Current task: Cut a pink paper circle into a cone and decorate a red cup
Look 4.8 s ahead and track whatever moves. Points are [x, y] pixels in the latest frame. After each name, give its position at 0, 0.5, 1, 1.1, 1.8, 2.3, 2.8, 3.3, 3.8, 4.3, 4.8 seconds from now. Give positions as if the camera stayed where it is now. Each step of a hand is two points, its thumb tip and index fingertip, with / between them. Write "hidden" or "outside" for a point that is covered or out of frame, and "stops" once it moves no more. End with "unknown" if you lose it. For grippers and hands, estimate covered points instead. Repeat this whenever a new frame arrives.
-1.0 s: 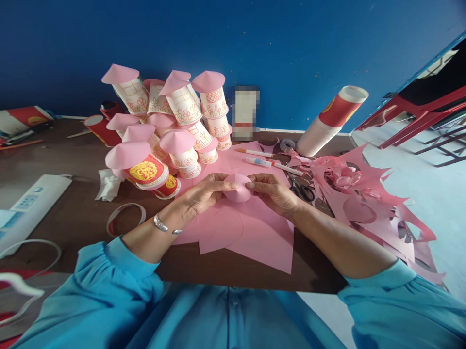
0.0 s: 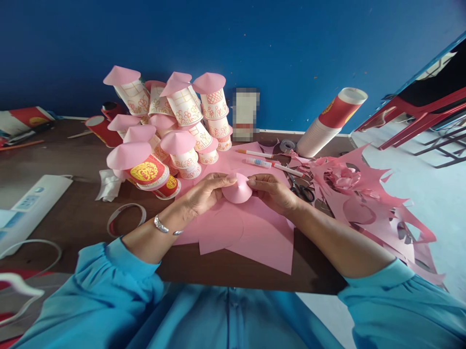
pink paper cone: [237, 189] [237, 189] [237, 191] [237, 192] [236, 192] [241, 184] [240, 175] [221, 187] [184, 209] [177, 209] [174, 209]
large pink paper sheet: [256, 220] [256, 220] [256, 220] [256, 220] [256, 220] [256, 220] [256, 220] [256, 220] [256, 220] [256, 220] [247, 213]
left hand: [239, 177]/[242, 186] [240, 184]/[241, 188] [239, 180]/[236, 188] [238, 179]/[232, 187] [237, 174]/[229, 182] [233, 172]/[232, 177] [230, 168]/[225, 173] [212, 185]/[210, 190] [177, 210]/[175, 206] [164, 212]/[162, 207] [199, 237]/[205, 236]
right hand: [247, 182]/[249, 189] [247, 180]/[251, 190] [247, 182]/[251, 190] [246, 184]/[251, 192] [244, 185]/[249, 195] [252, 176]/[252, 182] [252, 174]/[252, 183] [243, 182]/[249, 188] [244, 190]/[244, 193] [240, 191]/[240, 192] [238, 223]/[238, 223]

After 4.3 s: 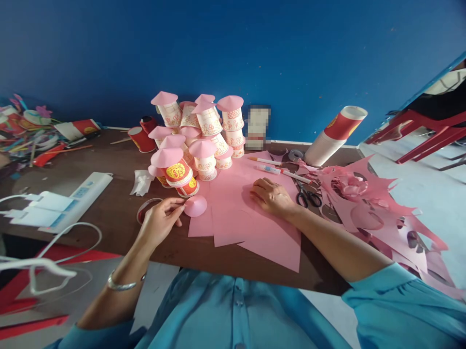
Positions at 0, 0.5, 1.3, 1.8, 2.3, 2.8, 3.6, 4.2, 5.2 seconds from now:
red paper cup with gold emblem: [346, 123] [346, 123] [346, 123] [346, 123] [346, 123] [346, 123] [346, 123] [344, 121] [330, 106]
large pink paper sheet: [262, 221] [257, 213] [253, 203] [252, 206] [259, 207] stops
left hand: [186, 206]/[184, 202] [215, 229]/[220, 229] [221, 225]/[221, 229] [249, 202]/[256, 197] [247, 208]/[255, 199] [247, 206]/[255, 198] [292, 167]/[301, 148] [349, 130]/[342, 116] [336, 114]/[317, 106]
right hand: [251, 193]/[251, 194] [249, 220]/[249, 221] [263, 215]/[255, 215] [262, 198]/[254, 192] [261, 194]/[255, 189] [260, 193]/[256, 189] [327, 139]/[359, 117] [336, 142]/[336, 127] [337, 144]/[339, 136]

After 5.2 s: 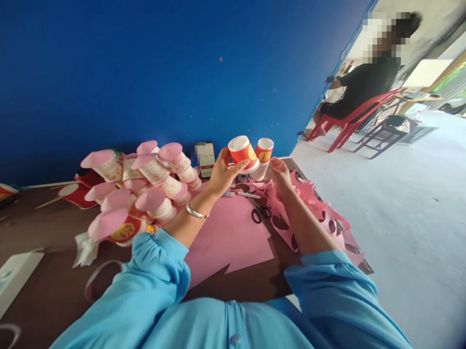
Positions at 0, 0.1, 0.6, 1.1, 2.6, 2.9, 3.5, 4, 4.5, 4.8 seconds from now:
red paper cup with gold emblem: [244, 155] [234, 173] [196, 212] [208, 216] [201, 218] [201, 218] [206, 217] [202, 215] [208, 207] [208, 207]
white marker with orange end: [249, 196] [249, 196] [249, 196] [249, 196] [249, 196] [246, 193] [241, 187] [233, 192] [216, 215] [216, 220]
orange marker cap: [239, 194] [239, 194] [239, 194] [239, 194] hidden hidden [234, 183] [227, 185] [205, 213] [200, 221]
left hand: [250, 160]/[241, 150] [240, 182]/[232, 167] [189, 207]/[199, 207] [210, 224]/[204, 207] [195, 220]/[198, 209] [202, 223]/[201, 210] [204, 219]/[203, 204] [198, 213]/[203, 203] [201, 221]/[198, 207] [201, 223]/[202, 222]
right hand: [270, 166]/[271, 158] [271, 166]/[274, 157] [221, 216]/[217, 213] [241, 205]/[236, 204] [243, 196]/[237, 188] [246, 194]/[242, 190] [242, 191]/[239, 186] [233, 193]/[232, 190] [214, 217]/[213, 217] [218, 224]/[212, 221]

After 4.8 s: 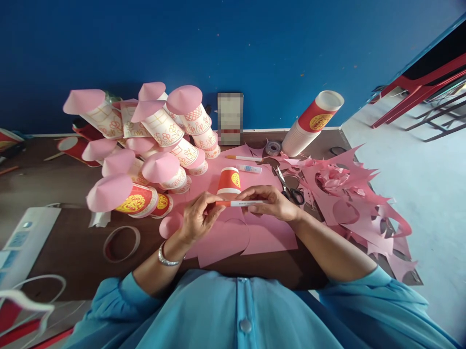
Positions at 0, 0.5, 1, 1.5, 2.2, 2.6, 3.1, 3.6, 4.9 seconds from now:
red paper cup with gold emblem: [229, 181] [229, 181] [229, 181] [229, 181] [229, 181] [240, 191] [244, 189] [238, 205] [234, 217]
white marker with orange end: [242, 204] [250, 199] [252, 196] [262, 176] [249, 176] [252, 169] [260, 171] [258, 178] [249, 191]
orange marker cap: [223, 204] [223, 203] [218, 199] [211, 187] hidden hidden [212, 193] stops
left hand: [222, 204]/[222, 203] [218, 202]/[216, 210] [209, 196]/[208, 210] [207, 190]/[210, 187] [207, 195]/[213, 183] [215, 200]/[222, 189] [192, 238]/[198, 235] [175, 242]/[181, 237] unknown
right hand: [246, 210]/[235, 202] [249, 204]/[237, 200] [250, 198]/[241, 195] [253, 182]/[249, 173] [234, 201]/[238, 171] [243, 196]/[241, 174] [243, 192]/[249, 169] [238, 209]/[244, 179] [236, 216]/[236, 190]

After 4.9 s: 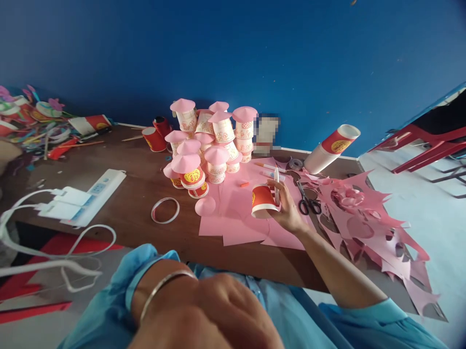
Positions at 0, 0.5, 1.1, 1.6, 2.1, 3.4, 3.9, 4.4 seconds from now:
red paper cup with gold emblem: [264, 201] [267, 200] [268, 200] [268, 202] [267, 186] [253, 188] stops
white marker with orange end: [277, 185] [281, 184] [280, 185] [281, 187] [283, 178] [281, 193] [287, 199] [297, 214]
crumpled white tissue: hidden hidden [178, 201] [168, 193] stops
right hand: [262, 205]/[267, 182] [265, 204]/[270, 182] [264, 205]/[270, 183] [265, 207]/[271, 183] [258, 199]/[275, 168] [265, 203]/[272, 185] [276, 203]/[273, 190] [277, 206]/[279, 202]

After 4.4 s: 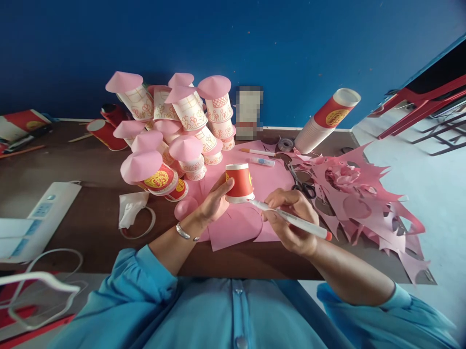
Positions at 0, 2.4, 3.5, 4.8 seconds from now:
white marker with orange end: [291, 219] [276, 222] [275, 222] [276, 226]
right hand: [266, 209]/[268, 206] [256, 206]/[255, 209] [256, 205]/[256, 208] [255, 209]/[253, 212]

